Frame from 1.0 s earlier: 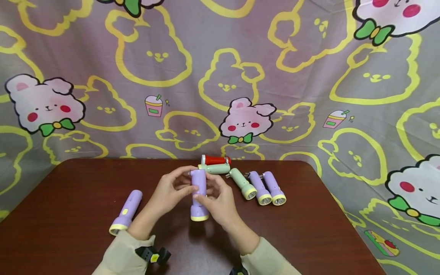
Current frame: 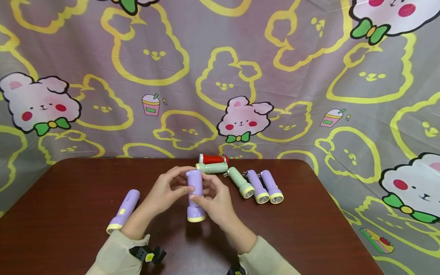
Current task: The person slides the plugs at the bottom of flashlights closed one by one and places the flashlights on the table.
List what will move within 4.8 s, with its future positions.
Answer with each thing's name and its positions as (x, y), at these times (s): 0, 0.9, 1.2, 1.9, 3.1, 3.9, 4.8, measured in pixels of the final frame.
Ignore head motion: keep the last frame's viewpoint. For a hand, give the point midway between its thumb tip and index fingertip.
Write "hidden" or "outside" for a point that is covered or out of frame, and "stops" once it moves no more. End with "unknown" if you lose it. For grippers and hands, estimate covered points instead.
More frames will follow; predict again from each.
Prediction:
purple flashlight with yellow rim: (195, 196) (199, 196) (196, 196) (185, 197) (175, 203) (161, 210) (153, 209)
left hand: (194, 179) (197, 180) (194, 180) (183, 180) (154, 181) (130, 189) (130, 198)
right hand: (194, 186) (198, 187) (198, 188) (186, 188) (175, 193) (159, 200) (149, 197)

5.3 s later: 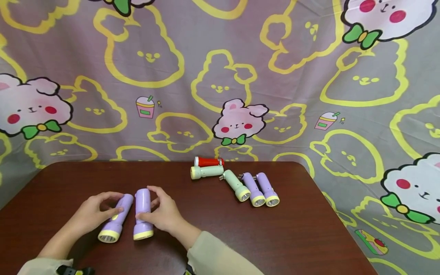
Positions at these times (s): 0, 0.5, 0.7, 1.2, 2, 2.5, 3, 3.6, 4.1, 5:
purple flashlight with yellow rim: (143, 214) (140, 215) (139, 216) (136, 217) stops
left hand: (122, 204) (123, 204) (123, 204) (122, 203) (123, 203) (123, 203) (123, 203) (123, 203) (123, 204) (134, 205)
right hand: (141, 203) (138, 204) (138, 204) (135, 204) (133, 205) (135, 207) (140, 206) (157, 204) (171, 200) (210, 190)

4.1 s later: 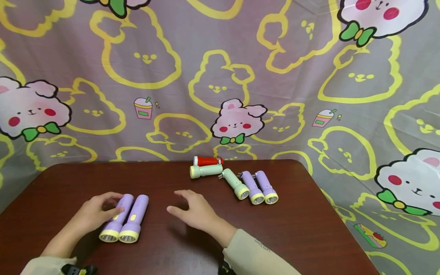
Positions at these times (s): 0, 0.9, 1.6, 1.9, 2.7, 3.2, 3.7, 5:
left hand: (123, 205) (134, 206) (142, 212) stops
right hand: (170, 200) (209, 190) (229, 182) (233, 180) stops

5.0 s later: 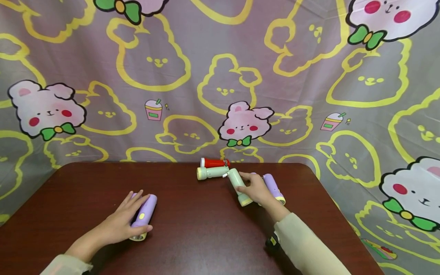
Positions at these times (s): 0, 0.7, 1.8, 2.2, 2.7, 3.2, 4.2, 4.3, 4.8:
mint green flashlight with yellow rim: (240, 187) (241, 190) (232, 195) (227, 198) (222, 200) (218, 201) (210, 200) stops
left hand: (150, 213) (150, 212) (150, 211) (150, 211) (150, 211) (152, 200) (181, 185) (184, 184) (193, 182)
right hand: (237, 180) (238, 183) (229, 188) (225, 191) (220, 192) (215, 193) (208, 191) stops

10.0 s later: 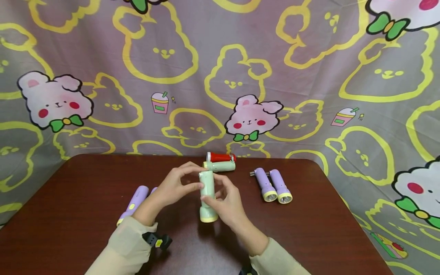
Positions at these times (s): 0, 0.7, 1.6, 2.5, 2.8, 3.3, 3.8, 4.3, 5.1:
mint green flashlight with yellow rim: (208, 196) (209, 198) (207, 198) (202, 198) (198, 200) (191, 202) (186, 204) (181, 205) (174, 205)
left hand: (206, 179) (206, 179) (199, 179) (170, 181) (161, 184) (155, 191) (157, 197) (157, 205) (157, 209)
right hand: (204, 187) (209, 189) (208, 187) (201, 187) (198, 189) (189, 190) (182, 192) (176, 194) (169, 194)

